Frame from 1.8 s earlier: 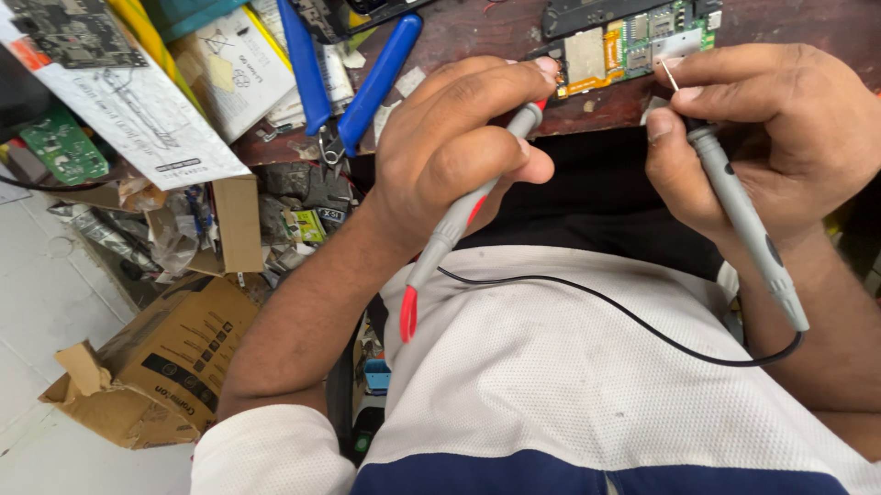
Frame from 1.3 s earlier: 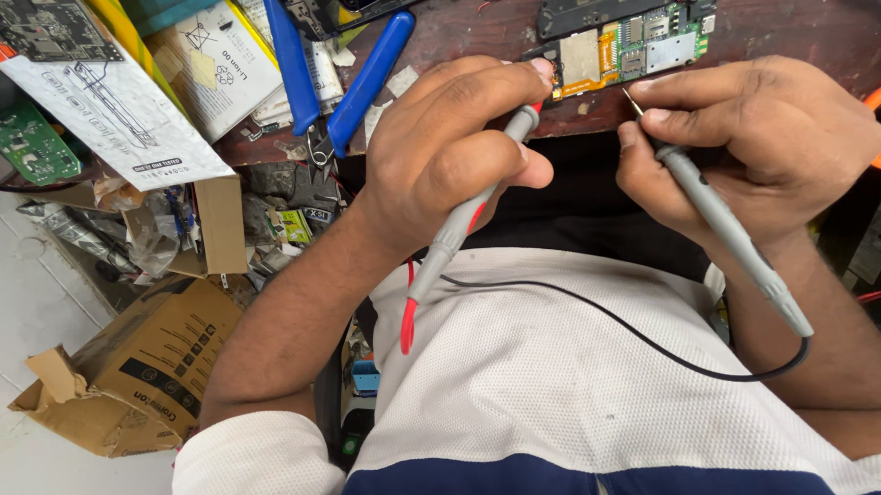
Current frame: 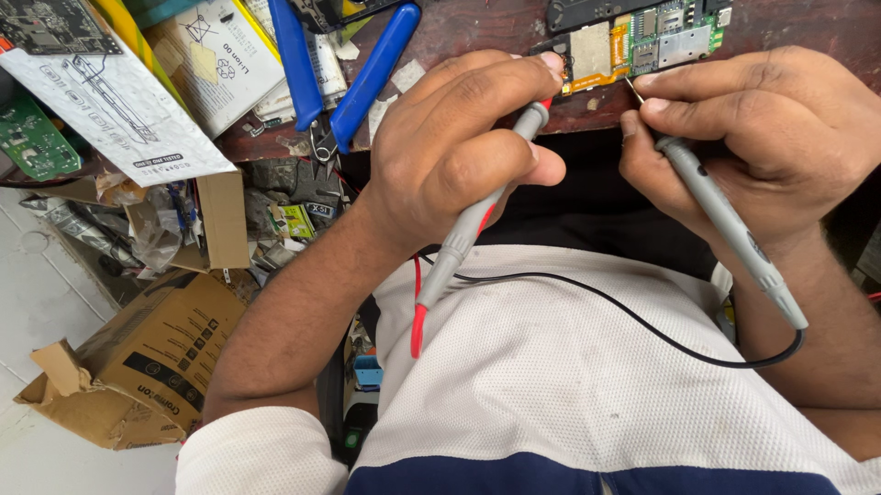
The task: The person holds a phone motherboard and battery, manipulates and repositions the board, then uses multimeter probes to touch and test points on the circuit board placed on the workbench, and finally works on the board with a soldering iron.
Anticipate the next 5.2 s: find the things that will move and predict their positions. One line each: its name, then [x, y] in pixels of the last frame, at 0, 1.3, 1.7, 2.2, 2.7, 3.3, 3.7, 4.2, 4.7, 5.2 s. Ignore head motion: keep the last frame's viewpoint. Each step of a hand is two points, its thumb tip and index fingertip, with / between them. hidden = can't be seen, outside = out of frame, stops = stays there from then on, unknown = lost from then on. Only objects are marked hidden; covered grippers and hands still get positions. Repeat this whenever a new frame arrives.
grey multimeter probe with red lead: [480, 205] [521, 163] [500, 184] [497, 197] [498, 200] [502, 189] [516, 164] [502, 170] [488, 165] [480, 168]
grey multimeter probe with black lead: [721, 214] [662, 210] [680, 215] [692, 215] [694, 216] [702, 212] [702, 200] [695, 203] stops
left hand: [577, 177]/[531, 130] [586, 155]/[545, 110] [579, 162]/[529, 126] [577, 169]/[535, 127] [579, 172]/[538, 130] [585, 165]/[535, 126] [586, 151]/[544, 112] [579, 155]/[532, 119] [573, 146]/[523, 109] [567, 157]/[520, 112]
right hand: [630, 113]/[666, 114] [620, 115]/[631, 125] [620, 94]/[654, 115] [622, 94]/[661, 118] [625, 91]/[661, 114] [630, 103]/[666, 117] [623, 110]/[660, 116] [620, 93]/[661, 105] [620, 93]/[665, 110] [620, 93]/[657, 111]

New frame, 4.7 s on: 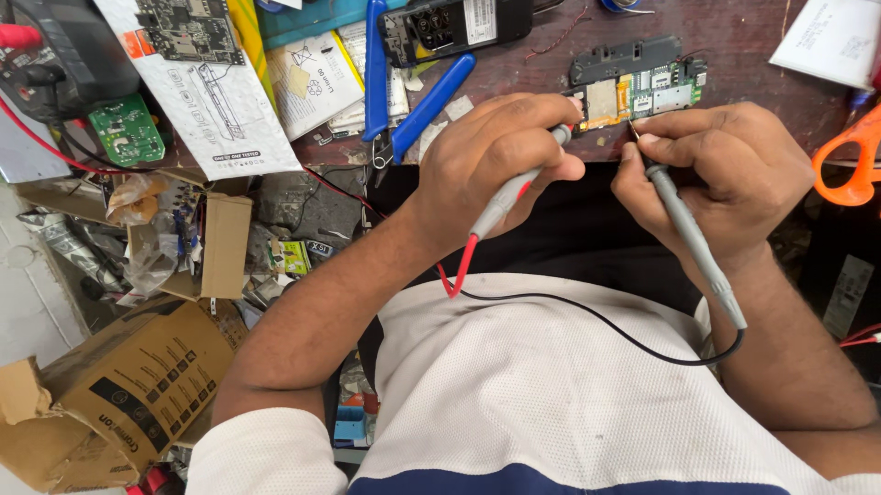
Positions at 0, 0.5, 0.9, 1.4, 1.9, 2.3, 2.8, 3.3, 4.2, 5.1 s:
grey multimeter probe with red lead: [519, 183] [510, 185] [521, 200] [567, 215] [572, 219] [572, 221] [577, 222] [590, 225] [594, 189] [573, 239]
grey multimeter probe with black lead: [690, 231] [687, 235] [686, 237] [679, 241] [681, 241] [684, 242] [685, 242] [677, 243] [677, 226] [636, 245]
left hand: [590, 173]/[554, 137] [585, 181]/[551, 139] [595, 184]/[559, 150] [614, 183]/[591, 160] [612, 185]/[597, 163] [614, 183]/[607, 163] [613, 184]/[604, 165] [599, 172]/[607, 168] [600, 163]/[609, 151] [596, 262]/[619, 259]
right hand: [624, 139]/[661, 154] [624, 139]/[655, 154] [626, 139]/[655, 153] [616, 147]/[651, 155] [611, 149]/[653, 156] [613, 151]/[653, 157] [618, 157]/[654, 160] [618, 147]/[650, 158] [604, 153]/[646, 146] [607, 200]/[609, 161]

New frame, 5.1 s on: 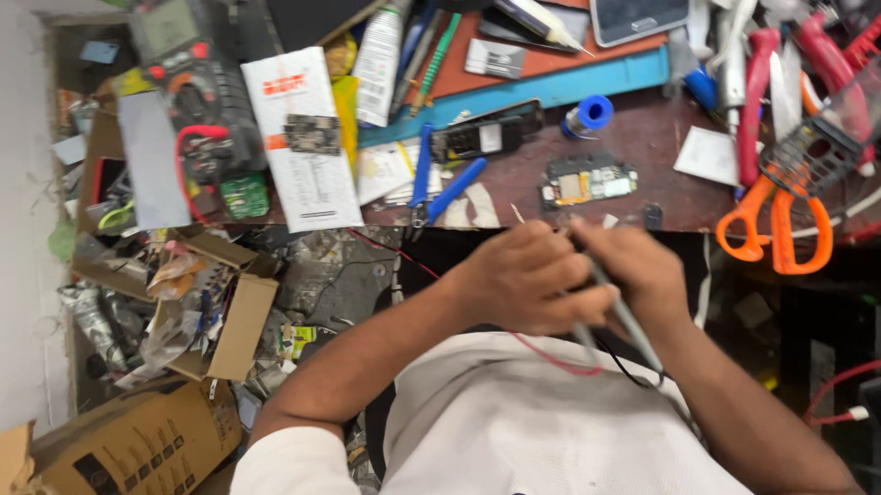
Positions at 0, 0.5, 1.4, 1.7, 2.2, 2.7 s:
grey multimeter probe with red lead: [564, 292] [567, 274] [295, 121] [323, 117] [319, 111] [319, 111]
grey multimeter probe with black lead: [619, 308] [609, 299] [366, 108] [285, 44] [302, 70] [302, 70]
left hand: [580, 296]/[596, 290] [582, 259]/[584, 263] [277, 92]/[281, 64] [271, 104]/[281, 55] outside/[714, 462] outside
right hand: [589, 264]/[587, 232] [600, 252]/[602, 208] [534, 290]/[525, 274] [533, 291]/[524, 280] [644, 426]/[720, 380] outside/[603, 480]

